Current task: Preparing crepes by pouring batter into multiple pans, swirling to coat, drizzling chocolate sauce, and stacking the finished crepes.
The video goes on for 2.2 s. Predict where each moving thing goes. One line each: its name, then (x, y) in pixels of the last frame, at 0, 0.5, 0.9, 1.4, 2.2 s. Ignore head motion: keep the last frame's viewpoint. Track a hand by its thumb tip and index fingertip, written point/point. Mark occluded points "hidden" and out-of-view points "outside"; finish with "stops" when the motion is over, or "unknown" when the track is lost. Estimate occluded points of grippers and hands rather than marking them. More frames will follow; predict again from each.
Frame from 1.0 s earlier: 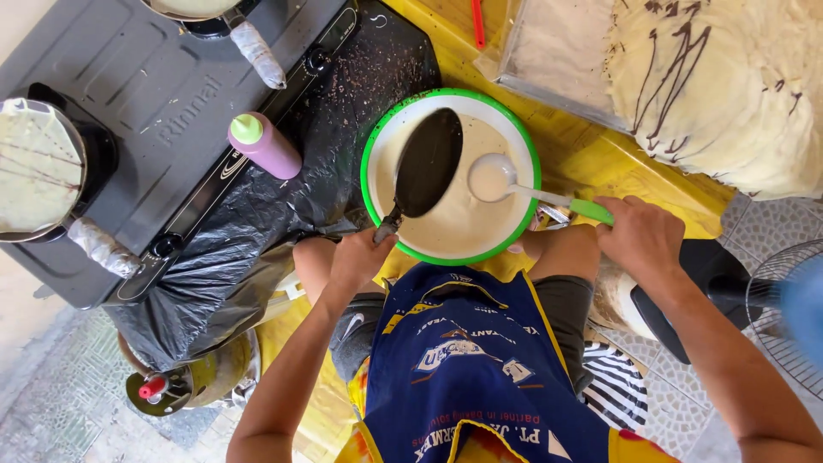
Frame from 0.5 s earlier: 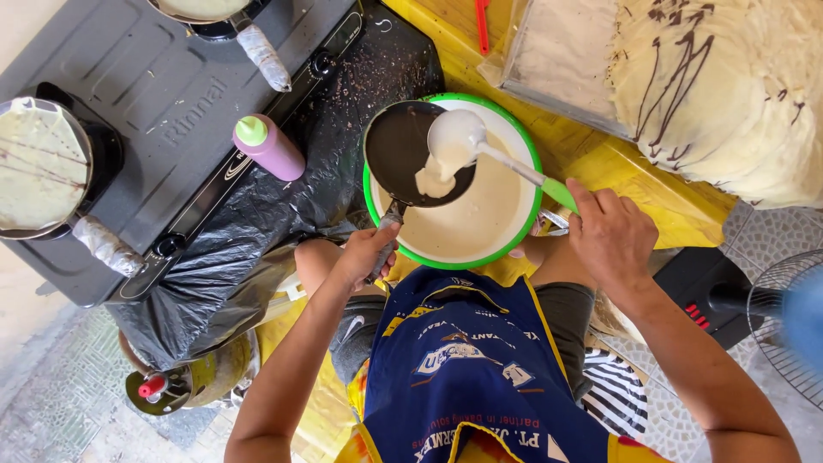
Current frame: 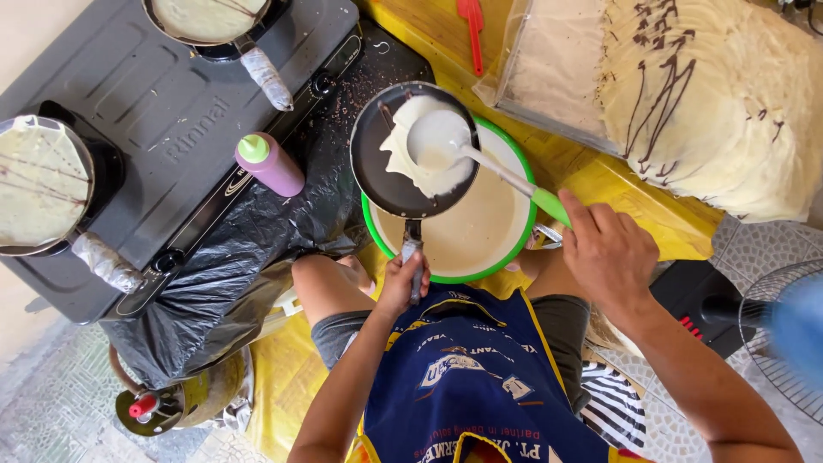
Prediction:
small black frying pan: (414, 152) (469, 193) (482, 191) (474, 178) (457, 185)
ladle with green handle: (495, 168) (504, 187) (529, 177) (554, 213) (504, 247)
left hand: (419, 251)/(426, 265) (433, 235)/(430, 260) (440, 265)/(428, 281) (435, 263)/(429, 282) (393, 256)/(372, 268)
right hand: (577, 223)/(564, 197) (568, 239)/(562, 213) (577, 238)/(581, 213) (633, 270)/(622, 245) (533, 287)/(541, 268)

